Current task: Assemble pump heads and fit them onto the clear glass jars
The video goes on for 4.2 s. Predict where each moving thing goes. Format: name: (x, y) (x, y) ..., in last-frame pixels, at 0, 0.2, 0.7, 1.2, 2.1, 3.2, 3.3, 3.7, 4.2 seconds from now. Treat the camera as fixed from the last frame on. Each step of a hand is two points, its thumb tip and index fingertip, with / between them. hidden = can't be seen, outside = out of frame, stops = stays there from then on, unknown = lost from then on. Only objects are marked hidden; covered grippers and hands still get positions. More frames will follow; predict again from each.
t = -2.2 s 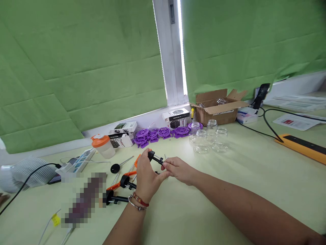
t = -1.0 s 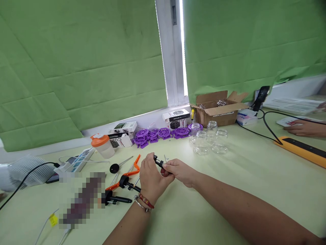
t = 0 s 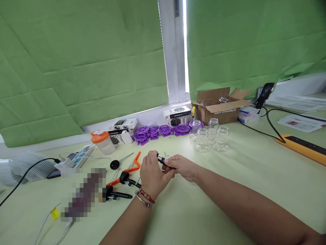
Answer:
black pump head with orange lever: (160, 159) (160, 160) (162, 161) (160, 159) (160, 168) (164, 173) (164, 173) (164, 174) (162, 171)
left hand: (172, 169)/(158, 153) (170, 168)/(158, 153) (169, 168)/(161, 154) (171, 168)/(159, 154) (154, 154)/(159, 162) (161, 158)/(167, 165) (161, 159)/(167, 166) (162, 159)/(167, 168) (158, 157)/(164, 166)
right hand: (163, 161)/(165, 170) (163, 162)/(165, 170) (162, 162)/(163, 170) (162, 160)/(163, 169) (171, 156)/(170, 159) (167, 163)/(165, 167) (167, 163)/(166, 167) (167, 165)/(167, 167) (168, 171)/(165, 164)

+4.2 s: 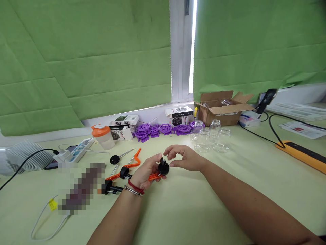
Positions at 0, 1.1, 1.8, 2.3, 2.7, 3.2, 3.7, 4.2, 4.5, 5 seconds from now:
black pump head with orange lever: (163, 168) (160, 165) (161, 165) (163, 166) (163, 166) (163, 166) (156, 154) (156, 146) (156, 148) (155, 151)
left hand: (161, 154)/(165, 163) (155, 151)/(159, 160) (156, 151)/(160, 161) stops
right hand: (170, 168)/(166, 161) (167, 168)/(163, 156) (167, 168)/(164, 158) (166, 165)/(166, 160) (164, 165)/(165, 161) (164, 164)/(162, 162) (164, 157)/(163, 154) (166, 155)/(165, 160) (168, 155)/(164, 156) (167, 156)/(164, 154)

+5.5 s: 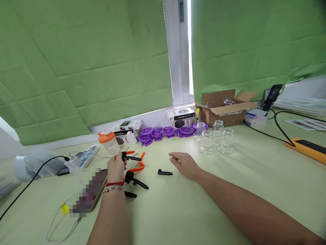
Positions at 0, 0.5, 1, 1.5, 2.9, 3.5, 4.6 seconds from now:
black pump head with orange lever: (126, 157) (131, 161) (134, 163) stops
black pump cap with metal tube: hidden hidden hidden (122, 161) (155, 151) (157, 155) (165, 161)
bent orange lever: (141, 162) (141, 162) (141, 162) (140, 159) (190, 137) (199, 144) (193, 156)
left hand: (121, 152)/(124, 155) (126, 156)/(129, 159) (123, 158)/(123, 159) (125, 165)/(125, 163) (157, 156)/(158, 158) (157, 157)/(156, 152) (165, 164)/(168, 159)
right hand: (172, 159)/(169, 159) (172, 159)/(169, 161) (168, 161)/(164, 160) (141, 163)/(144, 168) (191, 137)/(189, 137) (189, 137)/(188, 142) (180, 150)/(178, 151)

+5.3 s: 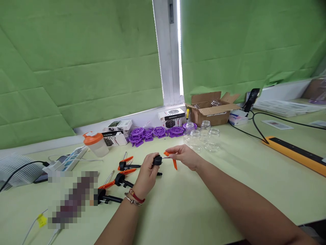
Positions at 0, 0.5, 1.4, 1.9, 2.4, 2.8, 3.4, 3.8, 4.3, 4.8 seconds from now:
black pump cap with metal tube: (157, 161) (159, 164) (159, 165) (146, 157) (145, 157) (146, 157) (160, 162) (162, 164) (167, 170) (168, 170)
bent orange lever: (173, 159) (166, 160) (160, 162) (150, 152) (150, 152) (150, 153) (164, 159) (166, 161) (173, 167) (174, 168)
short metal pin: hidden hidden hidden hidden hidden (163, 160) (166, 154) (163, 156) (166, 159) (167, 158)
left hand: (158, 163)/(160, 154) (161, 166)/(161, 154) (163, 168)/(161, 161) (148, 157)/(143, 153) (148, 158)/(144, 154) (149, 159)/(145, 154) (161, 166)/(161, 159) (164, 167)/(162, 159) (170, 171)/(167, 164) (167, 168)/(167, 163)
right hand: (168, 156)/(165, 152) (165, 164)/(159, 159) (164, 167)/(158, 163) (168, 160)/(161, 157) unknown

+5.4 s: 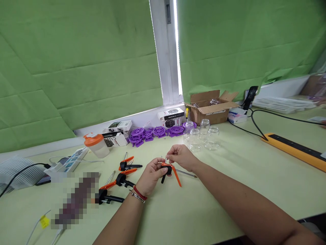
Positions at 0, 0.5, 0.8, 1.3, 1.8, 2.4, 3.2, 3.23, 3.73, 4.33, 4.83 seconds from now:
black pump cap with metal tube: (167, 170) (163, 165) (146, 156) (145, 157) (142, 156) (146, 156) (145, 156) (145, 156) (146, 157) stops
bent orange lever: (173, 167) (169, 165) (151, 152) (149, 151) (146, 149) (148, 148) (148, 149) (148, 149) (149, 150) stops
black plastic nozzle tube: (156, 173) (156, 173) (156, 173) (156, 173) (160, 165) (161, 161) stops
left hand: (168, 169)/(167, 163) (163, 163)/(161, 156) (146, 154)/(143, 155) (145, 155)/(142, 156) (143, 155)/(140, 156) (148, 155)/(146, 153) (148, 157)/(147, 155) (148, 157)/(148, 155) (151, 157)/(149, 156) (150, 157)/(150, 154) (153, 157)/(151, 154)
right hand: (166, 157)/(169, 156) (165, 158)/(162, 162) (166, 157)/(164, 160) (159, 175)/(159, 174) (165, 165)/(165, 169) (166, 161)/(165, 166) (163, 162)/(168, 167) (163, 162)/(168, 167) (165, 160)/(169, 166) (163, 163)/(163, 167) (164, 164)/(164, 168)

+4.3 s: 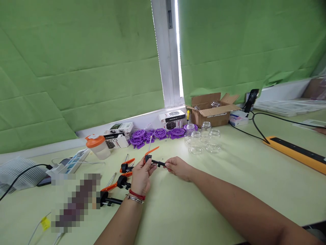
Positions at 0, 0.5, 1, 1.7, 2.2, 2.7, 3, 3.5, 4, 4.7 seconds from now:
black pump cap with metal tube: (148, 159) (150, 159) (148, 159) (150, 155) (148, 153) (149, 155) (151, 153) (152, 154) (153, 156) (154, 159)
black plastic nozzle tube: (162, 164) (162, 164) (158, 166) (158, 168) (159, 171) (162, 172) (164, 169) stops
left hand: (152, 159)/(151, 156) (154, 159)/(153, 156) (150, 159)/(146, 155) (160, 168)/(149, 151) (160, 166)/(142, 146) (162, 166)/(148, 149) (167, 177)/(148, 147) (168, 175)/(150, 148) (169, 174)/(152, 151) (170, 174)/(155, 153)
right hand: (165, 165)/(164, 169) (165, 166)/(165, 170) (163, 168)/(163, 173) (159, 168)/(164, 176) (159, 168)/(162, 178) (160, 168)/(164, 177) (162, 164)/(163, 174) (162, 164)/(165, 175) (162, 167)/(164, 173) (162, 167)/(165, 172)

